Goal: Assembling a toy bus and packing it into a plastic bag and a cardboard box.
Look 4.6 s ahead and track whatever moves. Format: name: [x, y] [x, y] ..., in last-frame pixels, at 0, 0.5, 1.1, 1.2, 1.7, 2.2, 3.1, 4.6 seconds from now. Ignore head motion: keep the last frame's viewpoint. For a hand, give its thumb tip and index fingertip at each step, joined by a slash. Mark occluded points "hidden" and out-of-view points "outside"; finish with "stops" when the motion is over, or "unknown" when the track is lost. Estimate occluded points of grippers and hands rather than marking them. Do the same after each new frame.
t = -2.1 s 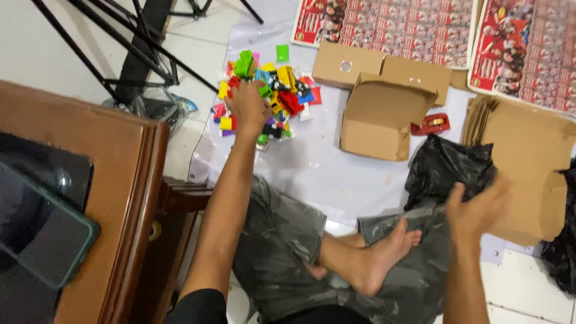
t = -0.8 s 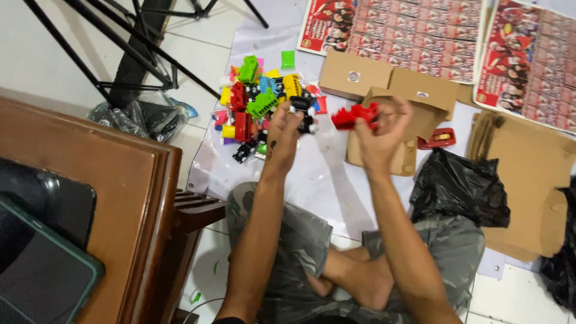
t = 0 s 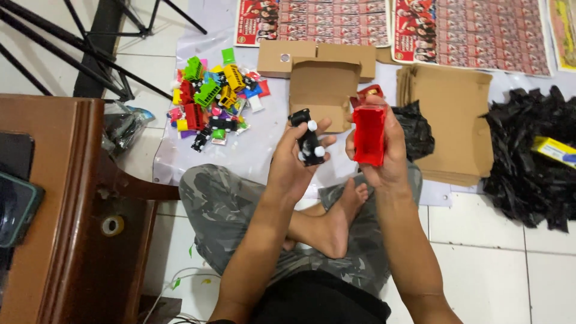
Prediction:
red toy bus body: [369, 135] [415, 141] [356, 103] [356, 106] [351, 110] [351, 128] [350, 140] [347, 145]
black toy chassis with white wheels: [307, 138] [341, 144] [300, 126] [295, 127] [283, 110] [306, 116] [325, 131] [329, 149]
left hand: [307, 125]/[309, 121] [331, 144]/[334, 108] [301, 117]/[288, 92] [295, 117]/[284, 92] [278, 98]/[274, 79] [301, 93]/[293, 88] [331, 120]/[326, 96] [322, 146]/[326, 133]
right hand: [390, 118]/[369, 98] [401, 148]/[419, 103] [370, 105]/[361, 79] [374, 101]/[359, 80] [367, 108]/[348, 94] [365, 119]/[344, 103] [360, 123]/[341, 112] [357, 154]/[336, 131]

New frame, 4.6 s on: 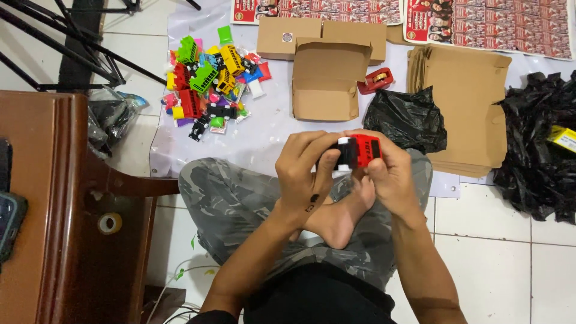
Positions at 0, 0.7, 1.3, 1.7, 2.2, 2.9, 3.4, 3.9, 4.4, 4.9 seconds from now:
red toy bus body: [365, 150] [374, 153] [380, 162] [389, 174] [389, 147] [352, 131] [353, 148] [363, 147] [355, 144] [358, 153]
black toy chassis with white wheels: [345, 154] [342, 155] [349, 165] [359, 175] [364, 151] [354, 142] [356, 161] [363, 164] [354, 161] [359, 168]
left hand: [337, 151]/[340, 134] [342, 168]/[343, 128] [355, 179]/[357, 133] [365, 193]/[366, 147] [358, 175]/[352, 123] [344, 166]/[317, 111] [348, 162]/[343, 121] [340, 165]/[336, 124] [353, 166]/[348, 118] [350, 170]/[352, 129]
right hand: [376, 160]/[350, 128] [377, 166]/[364, 127] [383, 182]/[371, 136] [393, 206]/[383, 150] [408, 157]/[377, 119] [353, 158]/[386, 147] [351, 167]/[369, 125] [359, 174]/[391, 128] [351, 159]/[361, 119] [351, 170]/[362, 131]

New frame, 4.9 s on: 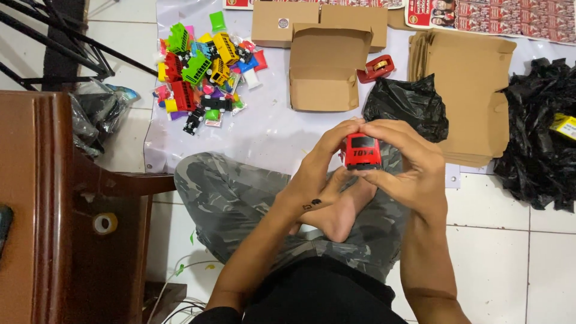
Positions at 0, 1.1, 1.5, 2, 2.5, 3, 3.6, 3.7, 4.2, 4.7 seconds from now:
red toy bus body: [362, 150] [365, 132] [366, 152] [365, 154] [360, 153] [353, 147] [368, 152] [372, 154] [368, 155] [326, 140]
black toy chassis with white wheels: [363, 167] [363, 150] [363, 166] [361, 169] [361, 170] [352, 162] [368, 172] [373, 174] [367, 170] [329, 154]
left hand: [354, 168]/[356, 125] [352, 155]/[366, 123] [358, 168]/[368, 136] [352, 172]/[364, 145] [368, 176]/[356, 130] [362, 164]/[347, 115] [374, 180]/[369, 130] [373, 185]/[368, 130] [374, 177]/[372, 127] [342, 153]/[336, 130]
right hand: [355, 168]/[366, 127] [356, 155]/[366, 138] [374, 166]/[372, 148] [355, 174]/[370, 155] [386, 171]/[399, 133] [366, 161]/[377, 130] [359, 166]/[371, 129] [357, 170]/[371, 128] [349, 175]/[366, 133] [325, 171]/[344, 130]

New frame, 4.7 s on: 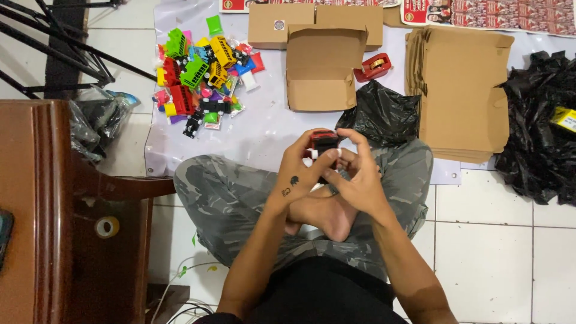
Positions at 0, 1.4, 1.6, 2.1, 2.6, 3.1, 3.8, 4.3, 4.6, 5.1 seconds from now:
red toy bus body: [322, 140] [377, 131] [364, 124] [360, 123] [370, 143] [362, 142] [365, 144] [364, 149] [363, 151] [359, 147]
black toy chassis with white wheels: [325, 153] [376, 146] [361, 140] [358, 137] [369, 156] hidden hidden hidden hidden hidden
black plastic bag: [380, 115] [397, 125] [400, 130] [385, 100] [383, 125] [362, 141] [391, 147] [351, 154] [361, 146] [359, 144]
left hand: [338, 151]/[332, 129] [378, 148]/[389, 111] [363, 144]/[371, 100] [356, 146]/[368, 113] [359, 162]/[379, 124] [357, 154]/[359, 125] [350, 138]/[359, 131] [353, 169]/[351, 160] [360, 161]/[353, 152] [355, 157]/[351, 150]
right hand: [322, 170]/[340, 129] [440, 141]/[432, 121] [442, 150]/[423, 136] [423, 130]/[421, 123] [397, 121]/[379, 126] [388, 151]/[399, 162] [405, 146]/[394, 155] [382, 150]/[375, 158] [380, 143]/[387, 161] [384, 147]/[388, 163]

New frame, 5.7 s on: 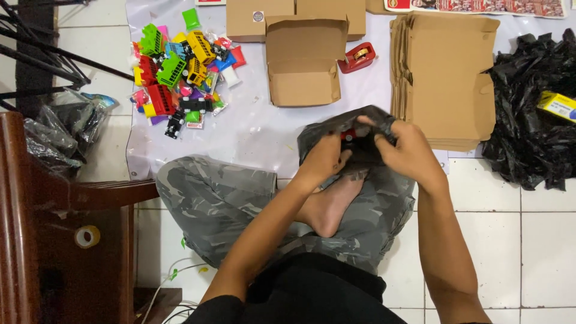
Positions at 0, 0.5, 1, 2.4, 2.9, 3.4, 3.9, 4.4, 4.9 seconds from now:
red toy bus body: [348, 135] [318, 158] [353, 148] hidden hidden hidden hidden hidden hidden
black plastic bag: [349, 141] [344, 148] [389, 139] [330, 97] [342, 121] [333, 136] [352, 144] [343, 129] [345, 141]
left hand: [357, 146]/[338, 135] [319, 191]/[314, 178] [338, 179]/[344, 181] [345, 103]/[341, 115] [351, 123]/[346, 92] [330, 109]/[343, 110] [345, 122]/[350, 89] [330, 122]/[337, 106] [334, 124]/[342, 113]
right hand: [381, 131]/[380, 144] [372, 128]/[365, 128] [462, 95]/[453, 93] [328, 135]/[366, 75] [346, 106]/[340, 109] [351, 118]/[347, 110] [360, 114]/[340, 104] [352, 120]/[336, 115] [361, 125]/[352, 113]

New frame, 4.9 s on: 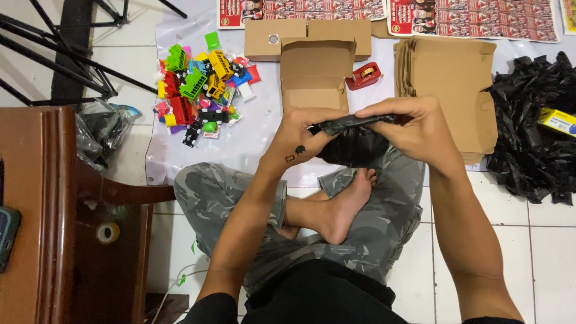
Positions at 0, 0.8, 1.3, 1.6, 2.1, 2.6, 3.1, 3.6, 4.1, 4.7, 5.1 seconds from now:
black plastic bag: [355, 140] [349, 137] [352, 139] [352, 134] [355, 135] [342, 161] [306, 84] [313, 98] [306, 106] [306, 105] [307, 115]
open cardboard box: [316, 76] [316, 76] [316, 76] [316, 76] [316, 76] [316, 76] [316, 76] [316, 76] [316, 76] [315, 85] [310, 93]
left hand: [344, 124]/[352, 114] [334, 124]/[340, 104] [319, 115]/[333, 112] [324, 123]/[333, 115] [324, 116]/[338, 114] [319, 130]/[332, 130] [268, 126]/[259, 108] [260, 123]/[257, 115] [280, 113]/[265, 113] [293, 122]/[282, 115] [286, 129]/[274, 123]
right hand: [369, 125]/[361, 113] [367, 129]/[363, 104] [377, 117]/[368, 115] [376, 124]/[370, 118] [380, 125]/[369, 111] [330, 151]/[317, 143] [320, 93]/[312, 71] [311, 101]/[314, 104] [306, 107]/[304, 92] [319, 98]/[315, 94] [377, 105]/[375, 101]

